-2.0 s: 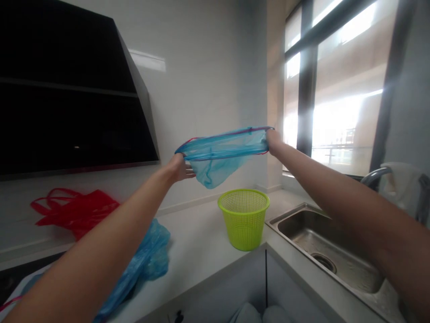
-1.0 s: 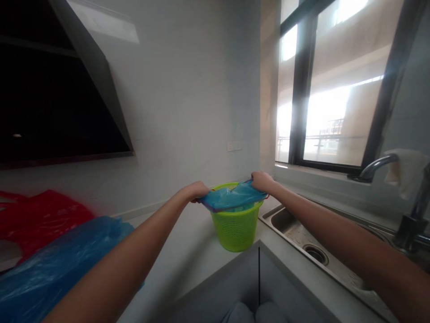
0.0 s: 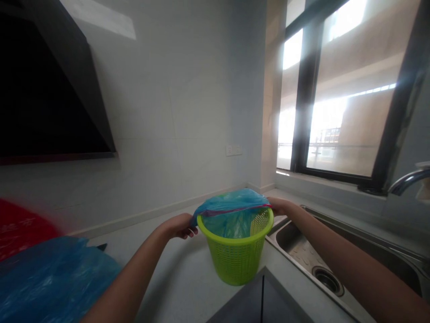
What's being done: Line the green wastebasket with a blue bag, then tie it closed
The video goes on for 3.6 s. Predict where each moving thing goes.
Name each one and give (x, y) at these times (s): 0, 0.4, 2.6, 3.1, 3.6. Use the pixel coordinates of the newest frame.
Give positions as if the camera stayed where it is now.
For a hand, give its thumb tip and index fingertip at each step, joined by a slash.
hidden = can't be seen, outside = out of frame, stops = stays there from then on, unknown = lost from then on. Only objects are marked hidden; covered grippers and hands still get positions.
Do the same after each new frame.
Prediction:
blue plastic bag with red drawstring: (232, 212) (232, 211) (233, 221) (236, 219) (240, 216)
left hand: (204, 222)/(198, 228) (207, 219)/(208, 210) (193, 204)/(194, 207) (206, 223)/(203, 223) unknown
right hand: (257, 206)/(257, 209) (267, 208)/(262, 202) (277, 207)/(278, 220) (269, 211)/(273, 217) (273, 204)/(276, 200)

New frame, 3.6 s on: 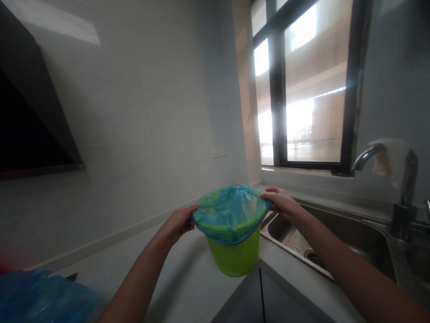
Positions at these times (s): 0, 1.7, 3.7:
blue plastic bag with red drawstring: (230, 213) (225, 214) (210, 224)
green mesh wastebasket: (233, 239) (228, 239) (216, 251)
right hand: (260, 195)/(263, 192) (259, 199)/(265, 204) (249, 209)/(251, 212)

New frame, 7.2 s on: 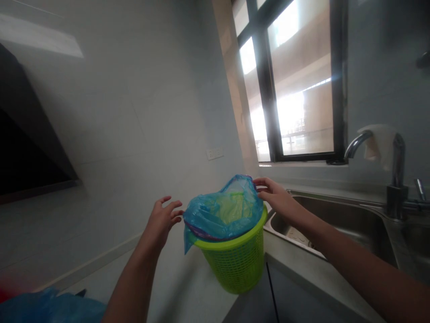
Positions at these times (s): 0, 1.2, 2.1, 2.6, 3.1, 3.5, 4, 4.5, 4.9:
left hand: (182, 203)/(172, 196) (182, 207)/(181, 205) (177, 205)/(176, 202) (166, 206)/(162, 206) unknown
right hand: (257, 196)/(252, 182) (259, 202)/(258, 184) (268, 196)/(266, 192) (266, 177)/(269, 183) (280, 168)/(282, 167) (273, 171)/(276, 169) (273, 177)/(278, 170) (281, 167)/(283, 165) (270, 173)/(269, 165)

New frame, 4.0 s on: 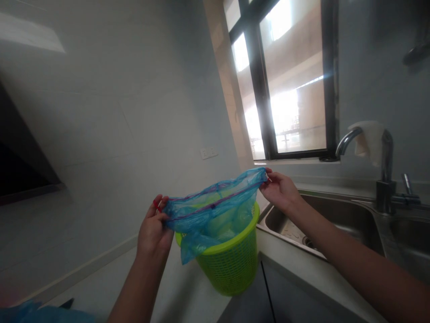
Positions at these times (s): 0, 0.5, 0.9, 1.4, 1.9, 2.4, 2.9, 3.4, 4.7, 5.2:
blue plastic bag with red drawstring: (215, 212) (220, 207) (215, 214) (219, 211) (215, 210) (218, 216) (220, 224) stops
left hand: (170, 218)/(160, 198) (177, 207)/(169, 194) (164, 206)/(157, 195) (177, 208)/(166, 197) (165, 207)/(156, 197) (176, 188)/(179, 187) (208, 191)/(212, 194) (214, 195)/(215, 200) stops
right hand: (266, 176)/(270, 169) (273, 166)/(275, 163) (262, 172)/(261, 164) (267, 170)/(270, 168) (257, 175)/(260, 170) (242, 166)/(244, 173) (218, 189)/(219, 196) (216, 202)/(211, 210) (214, 192)/(215, 203) (216, 200)/(221, 200)

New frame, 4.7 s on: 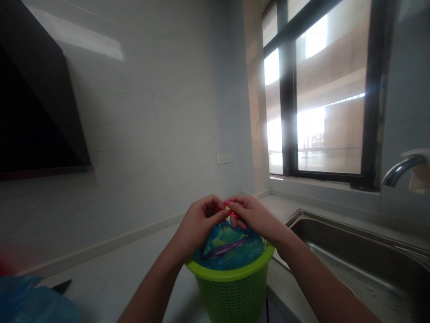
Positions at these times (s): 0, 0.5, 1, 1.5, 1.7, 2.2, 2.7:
blue plastic bag with red drawstring: (230, 246) (229, 245) (227, 247) (225, 245) (224, 246) (226, 233) (226, 222)
left hand: (231, 211)/(226, 212) (228, 209)/(227, 211) (226, 209)/(228, 210) (227, 214)/(221, 225) (226, 213)/(224, 220) (213, 202)/(212, 198) (194, 198)/(189, 196)
right hand: (227, 203)/(226, 215) (228, 212)/(233, 213) (233, 223)/(223, 229) (234, 213)/(224, 217) (232, 211)/(223, 215) (240, 194)/(239, 202) (263, 186)/(265, 188)

